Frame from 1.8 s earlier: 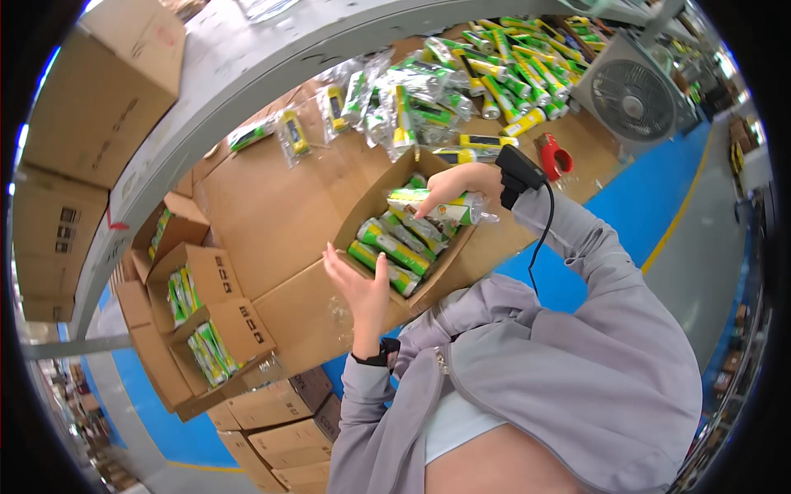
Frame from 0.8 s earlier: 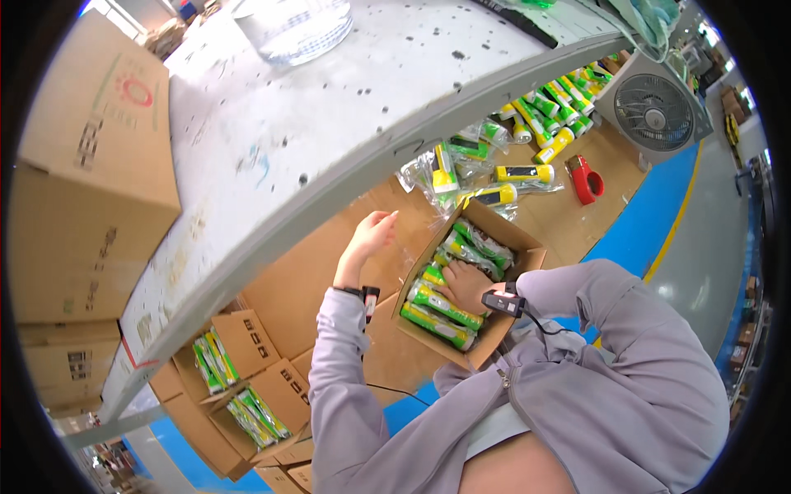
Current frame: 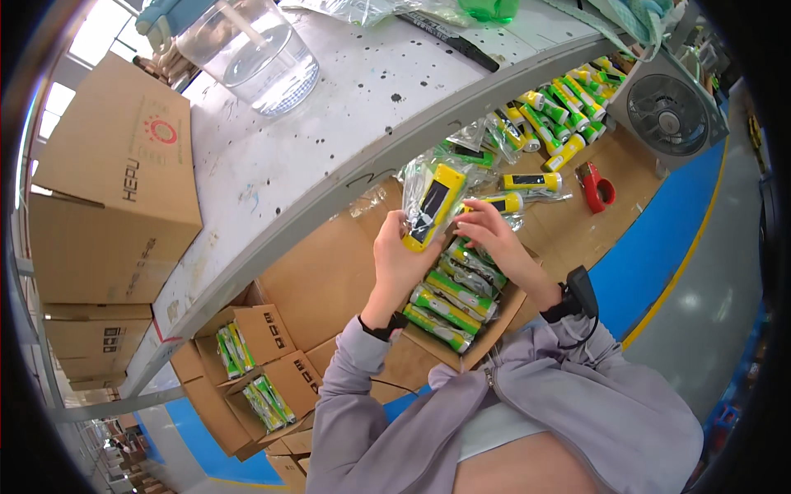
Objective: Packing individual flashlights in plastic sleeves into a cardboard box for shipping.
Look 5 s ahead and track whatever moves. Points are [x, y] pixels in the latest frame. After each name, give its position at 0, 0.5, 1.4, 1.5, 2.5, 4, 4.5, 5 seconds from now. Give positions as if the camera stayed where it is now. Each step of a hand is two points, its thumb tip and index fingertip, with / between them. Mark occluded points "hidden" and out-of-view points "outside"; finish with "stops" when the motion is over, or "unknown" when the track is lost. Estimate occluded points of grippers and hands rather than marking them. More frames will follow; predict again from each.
sleeved yellow flashlight with black panel: [433, 206] [455, 320] [474, 336] [474, 336] [502, 321] [468, 296] [459, 301] hidden
sleeved yellow flashlight with black panel: [328, 184] [328, 184] [328, 184] [328, 184] [328, 184] hidden hidden [447, 299]
left hand: [440, 239]/[414, 223] [433, 323]/[438, 305] [454, 336]/[455, 313] [454, 338]/[456, 316] [511, 350]/[488, 311] [356, 216]/[344, 215] [349, 212]/[339, 213] [436, 345]/[430, 308]
right hand: [464, 229]/[461, 212] [445, 305]/[441, 290] [466, 331]/[461, 302] [465, 330]/[460, 302] [504, 326]/[510, 276] [467, 286]/[478, 267] [476, 296]/[470, 271] [459, 291]/[431, 284]

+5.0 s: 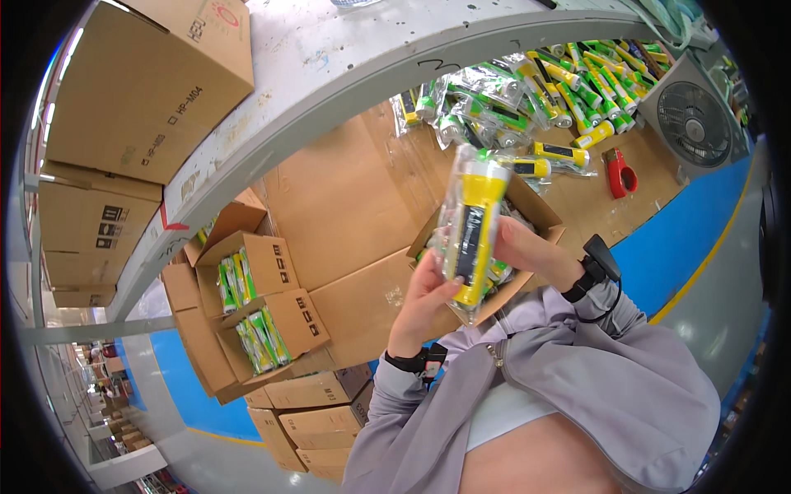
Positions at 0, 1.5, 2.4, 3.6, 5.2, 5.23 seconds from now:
open cardboard box: [497, 247] [497, 247] [482, 252] [503, 244] [496, 260] [496, 260]
sleeved yellow flashlight with black panel: [473, 231] [503, 220] [493, 246] stops
left hand: [457, 277]/[454, 241] [406, 212]/[420, 212] [452, 193]/[468, 195] [442, 171]/[422, 159] [471, 217]/[467, 201] [481, 225]/[478, 209]
right hand: [487, 222]/[458, 216] [511, 231]/[503, 231] [545, 255]/[549, 244] [552, 252]/[558, 245] [639, 233]/[637, 211] [643, 236]/[642, 215]

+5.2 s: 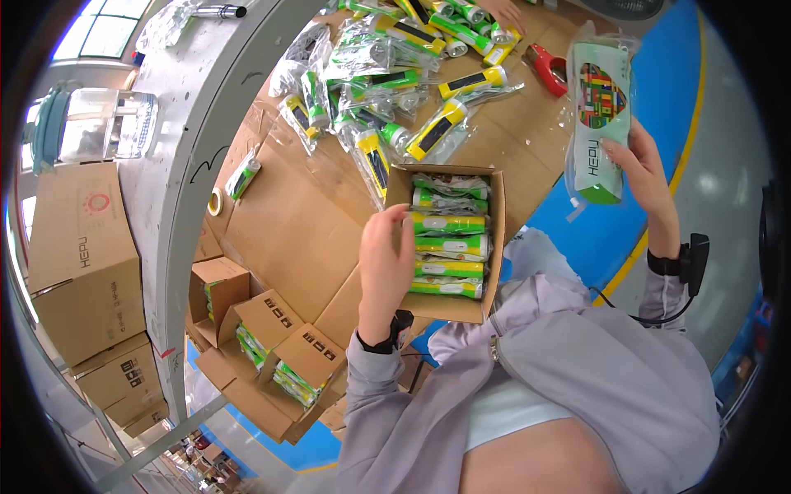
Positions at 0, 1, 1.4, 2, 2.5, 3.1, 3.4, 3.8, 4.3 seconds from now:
sleeved green flashlight: [599, 121] [530, 197] [531, 242] [530, 266] [523, 263] [461, 198] [447, 192] [455, 193] [451, 200]
left hand: [400, 221]/[392, 205] [523, 228]/[491, 174] [532, 261]/[498, 180] [515, 284]/[520, 243] [502, 288]/[529, 264] [491, 321]/[498, 285] [387, 288]/[380, 272] [394, 268]/[378, 244] [376, 181]/[356, 181]
right hand: [594, 151]/[584, 124] [552, 185]/[523, 183] [543, 216]/[516, 224] [531, 244]/[512, 264] [531, 248]/[515, 261] [473, 222]/[459, 193] [435, 208]/[442, 188] [449, 206]/[456, 187] [444, 227]/[440, 201]

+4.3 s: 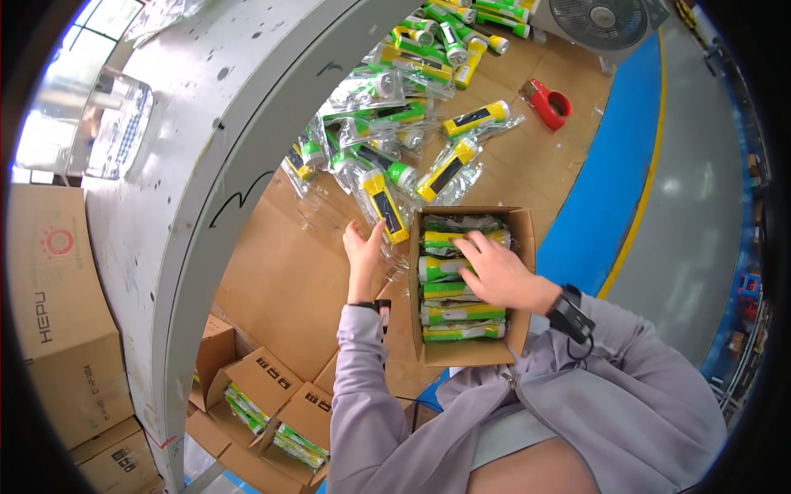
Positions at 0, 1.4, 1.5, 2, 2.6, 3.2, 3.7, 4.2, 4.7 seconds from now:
open cardboard box: [470, 284] [470, 284] [470, 284] [470, 284] [470, 284] [470, 284] [470, 284] [470, 284] [443, 287]
sleeved yellow flashlight with black panel: [386, 207] [466, 336] [472, 328] [462, 221] [462, 221] [457, 218] [454, 220] [462, 219] hidden
left hand: [377, 224]/[353, 224] [466, 332]/[422, 308] [476, 324]/[433, 299] [423, 291]/[392, 261] [445, 307]/[439, 279] [497, 247]/[487, 225] [502, 252]/[490, 242] [427, 218]/[411, 225] [403, 229]/[389, 242]
right hand: [467, 270]/[460, 243] [485, 352]/[458, 301] [486, 352]/[467, 292] [466, 241]/[471, 211] [508, 229]/[502, 215] [504, 220]/[500, 217] [482, 228]/[483, 224] [508, 227]/[502, 220] [469, 192]/[446, 205]

